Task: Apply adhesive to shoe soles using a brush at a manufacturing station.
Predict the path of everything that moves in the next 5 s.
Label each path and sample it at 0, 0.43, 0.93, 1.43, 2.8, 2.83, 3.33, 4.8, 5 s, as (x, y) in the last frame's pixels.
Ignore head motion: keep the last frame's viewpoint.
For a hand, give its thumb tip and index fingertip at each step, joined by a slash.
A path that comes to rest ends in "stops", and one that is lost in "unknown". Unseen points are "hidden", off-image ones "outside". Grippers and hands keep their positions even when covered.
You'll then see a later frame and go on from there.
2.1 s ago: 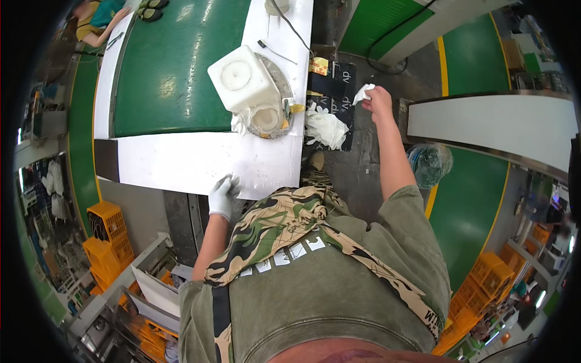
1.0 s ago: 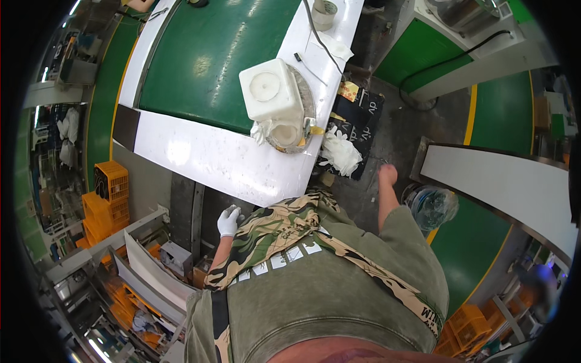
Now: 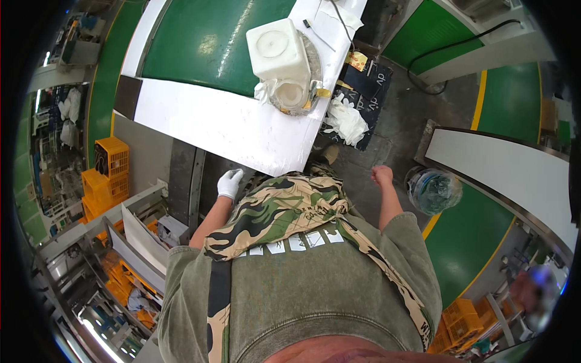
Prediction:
left hand: (241, 171)/(240, 171) (233, 155)/(236, 160) (234, 129)/(235, 136) (235, 125)/(239, 129) (251, 107)/(247, 116) (249, 104)/(247, 114) (240, 109)/(242, 116) (241, 136)/(246, 138) (240, 141)/(245, 142)
right hand: (372, 167)/(373, 170) (367, 161)/(367, 166) (336, 185)/(336, 188) (338, 187)/(338, 191) (316, 187)/(319, 189) (318, 188)/(321, 190) (338, 166)/(340, 170) (351, 165)/(356, 165) (347, 166)/(351, 167)

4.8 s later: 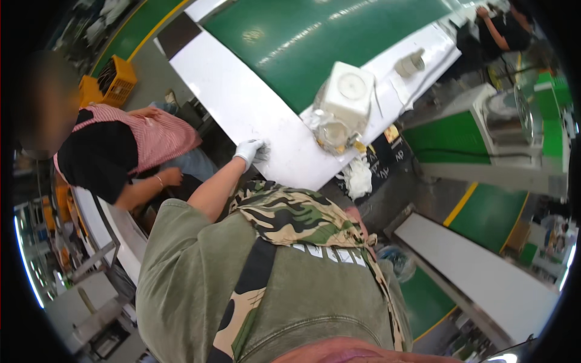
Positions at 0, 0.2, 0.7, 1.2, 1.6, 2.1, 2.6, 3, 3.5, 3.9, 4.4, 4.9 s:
left hand: (261, 142)/(264, 146) (257, 146)/(260, 149) (262, 146)/(264, 152) (253, 142)/(254, 148) (239, 124)/(241, 131) (239, 123)/(237, 130) (242, 126)/(239, 131) (248, 113)/(244, 119) (247, 117)/(242, 123) (245, 119)/(240, 124) (321, 76)/(327, 77) (348, 84)/(356, 87)
right hand: (336, 212)/(339, 213) (333, 211)/(336, 214) (326, 220)/(326, 223) (294, 217)/(298, 220) (280, 215)/(284, 217) (295, 219)/(295, 221) (303, 216)/(303, 217) (336, 200)/(341, 205) (333, 91)/(367, 82) (331, 89)/(364, 78) (332, 87)/(360, 76) (330, 86)/(357, 73)

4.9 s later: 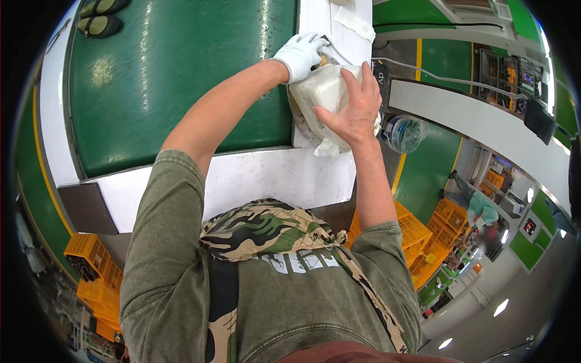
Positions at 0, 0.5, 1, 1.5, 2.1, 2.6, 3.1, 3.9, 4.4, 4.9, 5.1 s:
small black plastic piece: (315, 55) (318, 42) (322, 30) stops
thin white brush with black bristles: (339, 52) (339, 52) (339, 52) (339, 52) (321, 43) (299, 74) (288, 85) (288, 89) (288, 89) (298, 66) (305, 66)
left hand: (309, 63)/(318, 59) (315, 62)/(313, 55) (315, 29)/(312, 25) (331, 33)/(340, 29) (303, 49)/(301, 41) (280, 82)/(277, 77) (281, 87)/(278, 83) (284, 97)/(279, 89) (284, 92)/(279, 89) (282, 76)/(276, 74) (297, 70)/(287, 67)

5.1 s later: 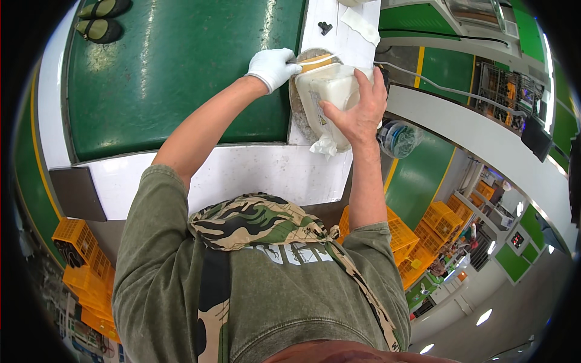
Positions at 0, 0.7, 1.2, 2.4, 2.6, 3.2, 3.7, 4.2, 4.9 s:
thin white brush with black bristles: (308, 63) (318, 62) (329, 59) (333, 61) stops
left hand: (299, 67)/(290, 63) (303, 65)/(297, 64) (312, 59)/(312, 57) (322, 64)/(323, 62) (321, 63)/(322, 61) (324, 62)/(323, 60) (326, 62)/(326, 60) (326, 63)/(326, 60) (319, 66)/(320, 62)

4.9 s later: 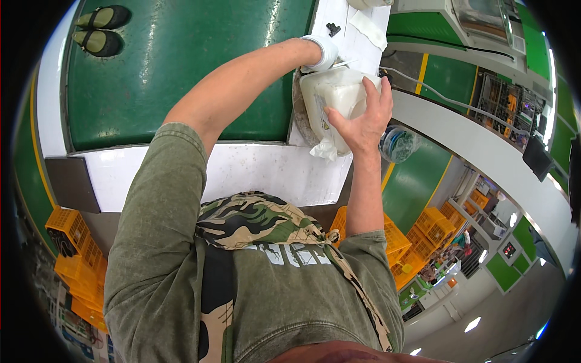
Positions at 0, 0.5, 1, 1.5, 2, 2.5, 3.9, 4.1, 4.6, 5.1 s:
thin white brush with black bristles: (340, 64) (340, 64) (342, 65) (337, 61) (338, 61) (340, 62) (370, 48) (370, 48) hidden hidden
left hand: (324, 68)/(325, 64) (328, 65)/(327, 61) (325, 68)/(324, 62) (336, 65)/(334, 59) (332, 69)/(337, 58) (324, 65)/(323, 63) (290, 51)/(300, 37) (272, 63)/(276, 48) (211, 134)/(214, 124) (211, 126)/(215, 118)

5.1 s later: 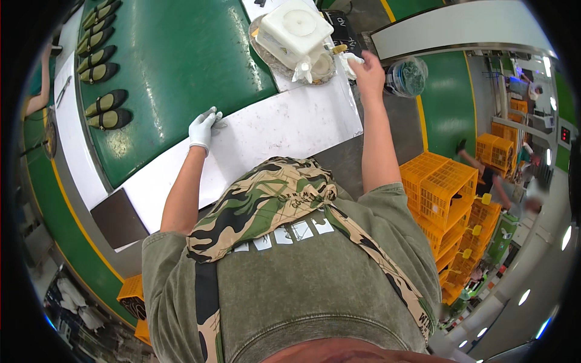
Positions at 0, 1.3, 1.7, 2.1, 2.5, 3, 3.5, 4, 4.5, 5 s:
yellow-handled glue brush with white pad: (338, 50) (338, 50) (332, 54) (345, 53) (350, 68) (328, 68) (331, 67) (332, 76) (333, 64) (241, 62)
black strap shoe with olive lining: (110, 120) (110, 120) (110, 120) (110, 120) (110, 120) (118, 131) (120, 133) (118, 142) (149, 121) (187, 136)
left hand: (213, 114)/(215, 109) (234, 173)/(218, 159) (233, 166)/(221, 158) (225, 160)/(218, 152) (146, 153)/(139, 137) (109, 138)/(111, 123) (113, 143)/(108, 135) (108, 141)/(115, 134) (169, 138)/(146, 107) (213, 126)/(190, 95)
right hand: (349, 60)/(362, 53) (361, 16)/(358, 18) (333, 50)/(337, 48) (342, 48)/(345, 49) (348, 69)/(355, 70) (332, 70)/(335, 69) (336, 70)/(338, 68) (340, 73)/(346, 75) (335, 61)/(336, 60) (240, 61)/(246, 50)

